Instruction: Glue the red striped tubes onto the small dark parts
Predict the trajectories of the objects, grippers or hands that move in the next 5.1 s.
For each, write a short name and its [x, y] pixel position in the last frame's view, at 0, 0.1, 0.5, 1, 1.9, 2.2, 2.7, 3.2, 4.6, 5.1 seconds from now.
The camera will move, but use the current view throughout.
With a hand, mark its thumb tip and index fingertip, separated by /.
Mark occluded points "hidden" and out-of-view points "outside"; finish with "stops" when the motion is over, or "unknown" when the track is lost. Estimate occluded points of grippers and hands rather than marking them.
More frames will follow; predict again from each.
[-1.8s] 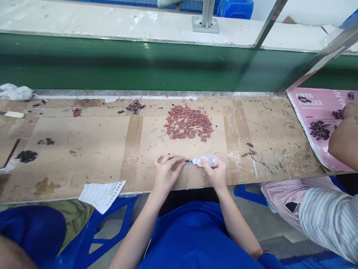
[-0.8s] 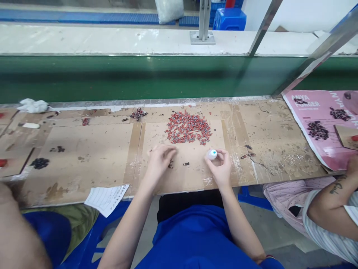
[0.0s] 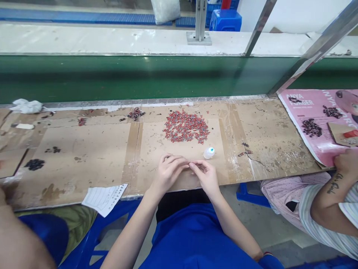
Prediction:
small glue bottle with teal nozzle: [209, 153] [209, 153] [209, 153] [209, 153] [209, 153] [209, 153] [209, 153] [210, 153] [203, 161] [199, 162]
small dark part: [185, 162] [185, 162] [187, 163] [188, 164] [189, 167] [202, 170] [243, 152] stops
red striped tube: [189, 163] [193, 163] [190, 163] [191, 164] [191, 168] [204, 170] [244, 151] stops
left hand: [185, 164]/[187, 162] [185, 164]/[187, 160] [183, 163]/[186, 163] [185, 165]/[187, 165] [192, 169]/[191, 169] [203, 172]/[203, 168] [165, 159]/[176, 160] [162, 162]/[176, 162] [180, 164]/[182, 164] [181, 164]/[181, 167]
right hand: [190, 163]/[189, 164] [191, 163]/[190, 163] [190, 163]/[190, 164] [191, 165]/[189, 166] [194, 168]/[191, 166] [208, 171]/[203, 167] [212, 159]/[219, 146] [206, 159]/[208, 152] [201, 159]/[200, 162] [196, 161]/[195, 164]

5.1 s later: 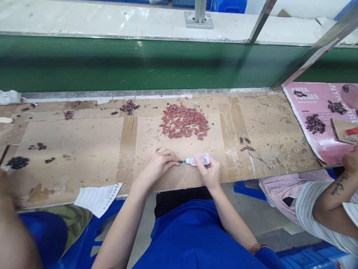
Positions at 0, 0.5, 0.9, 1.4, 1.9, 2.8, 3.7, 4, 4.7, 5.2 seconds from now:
small glue bottle with teal nozzle: [199, 160] [199, 160] [200, 160] [218, 149] [213, 150] stops
small dark part: [181, 161] [181, 162] [181, 162] [182, 161] [184, 164] [184, 164] [183, 162] [184, 164] [185, 166] [187, 168]
red striped tube: hidden hidden hidden hidden [170, 136] [186, 153] [186, 163] [187, 164] [187, 166] [189, 167]
left hand: [179, 161]/[179, 164] [179, 162]/[179, 164] [179, 160]/[179, 164] [182, 164]/[179, 163] [168, 136]/[170, 138] [180, 152]/[182, 152] [180, 162]/[184, 162] [181, 165]/[185, 166] [183, 167]/[185, 165] [188, 169]/[188, 168]
right hand: [195, 158]/[194, 161] [196, 158]/[195, 161] [198, 158]/[196, 161] [212, 153]/[220, 150] [207, 156]/[226, 144] [185, 155]/[186, 153] [187, 163]/[184, 163] [187, 166]/[184, 165] [187, 166]/[187, 164] [189, 169]/[189, 165]

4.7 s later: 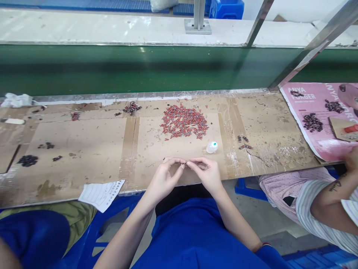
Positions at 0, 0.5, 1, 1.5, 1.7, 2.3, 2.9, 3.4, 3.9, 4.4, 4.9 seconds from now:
small glue bottle with teal nozzle: [212, 147] [212, 147] [212, 147] [212, 147] [212, 147] [217, 147] [206, 151] [197, 152] [197, 151] [197, 152] [210, 143]
small dark part: [184, 163] [186, 164] [191, 162] [213, 156] [236, 148] stops
small dark part: hidden hidden hidden hidden hidden [161, 154] [179, 154] stops
red striped tube: [187, 162] [188, 164] [193, 162] [215, 155] [238, 147] stops
left hand: [183, 165]/[185, 163] [187, 166]/[188, 166] [191, 165]/[190, 163] [173, 159]/[176, 156] [157, 159]/[168, 158] [157, 155]/[164, 156] [178, 155]/[179, 155] [177, 155]/[178, 153] [177, 155]/[178, 154] [177, 155]/[178, 154] [175, 152]/[176, 150]
right hand: [186, 164]/[187, 162] [188, 165]/[188, 163] [193, 165]/[194, 161] [214, 158]/[216, 154] [230, 151]/[236, 144] [213, 153]/[217, 147] [206, 149]/[205, 155] [195, 150]/[193, 152] [195, 149]/[193, 153] [195, 150]/[193, 153] [205, 147]/[209, 143]

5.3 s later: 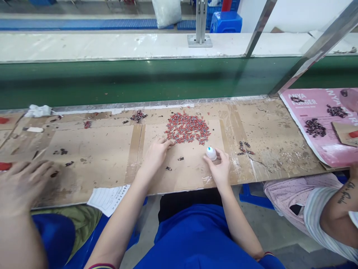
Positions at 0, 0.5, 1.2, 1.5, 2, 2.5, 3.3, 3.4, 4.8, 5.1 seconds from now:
small glue bottle with teal nozzle: [211, 153] [214, 156] [214, 156] [214, 156] [214, 156] [214, 156] [214, 156] [214, 156] [197, 159] [197, 160]
small dark part: [181, 158] [182, 158] [183, 157] [185, 159] [187, 163] [187, 165] [242, 152] hidden hidden hidden
small dark part: [169, 168] [169, 168] [169, 168] [169, 168] [169, 168] [169, 168] [169, 168] [170, 168] [181, 165] [180, 165]
red striped tube: [173, 143] [189, 163] [187, 158] [187, 158] [190, 162] [190, 165] [244, 151] hidden hidden hidden
left hand: [169, 146]/[174, 146] [187, 163]/[186, 163] [180, 158]/[183, 159] [182, 161]/[185, 161] [189, 167]/[188, 165] [189, 168]/[189, 167] [164, 170]/[175, 168] [162, 171]/[176, 169] [178, 168]/[176, 166] [178, 168]/[175, 166]
right hand: [205, 156]/[211, 149] [189, 170]/[192, 165] [188, 158]/[188, 159] [187, 159]/[188, 160] [191, 163]/[190, 163] [192, 165]/[192, 163] [238, 154]/[240, 148] [222, 158]/[227, 148] [194, 160]/[195, 161] [193, 159]/[194, 161]

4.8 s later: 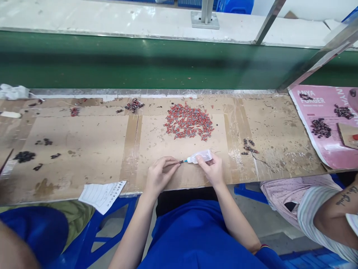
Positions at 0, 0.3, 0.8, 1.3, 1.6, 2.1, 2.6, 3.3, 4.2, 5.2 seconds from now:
small glue bottle with teal nozzle: [200, 157] [199, 157] [200, 156] [198, 157] [201, 157] [220, 148] stops
small dark part: [181, 161] [181, 161] [181, 161] [181, 161] [181, 161] [180, 162] [180, 162] [181, 162] [185, 164] [215, 160]
red striped tube: hidden hidden hidden hidden hidden hidden [176, 138] [187, 159] [187, 163] [218, 161]
left hand: [178, 164]/[176, 162] [178, 164]/[175, 162] [178, 164]/[176, 163] [178, 164]/[176, 163] [179, 164]/[177, 163] [174, 148]/[174, 149] [172, 140]/[175, 142] [177, 162]/[179, 162] [183, 166]/[185, 165] [185, 159]/[182, 149]
right hand: [196, 157]/[196, 158] [195, 156]/[195, 158] [197, 156]/[197, 157] [196, 157]/[196, 158] [200, 155]/[199, 156] [212, 151]/[224, 144] [202, 164]/[206, 158] [188, 160]/[185, 160] [186, 164]/[186, 168] [220, 164]/[216, 160]

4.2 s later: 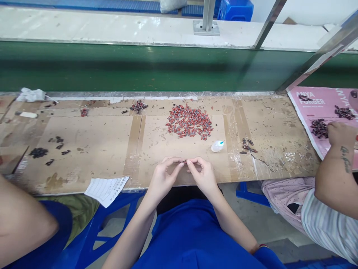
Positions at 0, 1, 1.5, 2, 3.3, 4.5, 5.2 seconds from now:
small glue bottle with teal nozzle: [217, 146] [217, 146] [217, 146] [217, 146] [210, 151] [199, 152] [199, 152]
small dark part: [185, 161] [214, 159] [246, 144] hidden hidden hidden hidden
small dark part: [66, 152] [66, 152] [66, 152] [121, 149] [172, 151] [182, 154] [183, 154]
small dark part: hidden hidden hidden [111, 151] [175, 158] stops
red striped tube: [187, 161] [217, 159] [248, 145] hidden hidden hidden hidden
left hand: [183, 164]/[185, 163] [185, 157]/[182, 147] unknown
right hand: [185, 161]/[186, 166] [219, 162]/[215, 159] [241, 147]/[246, 141] [225, 151]/[228, 144] [213, 151]/[210, 154] [198, 152]/[197, 154] [198, 151]/[197, 155]

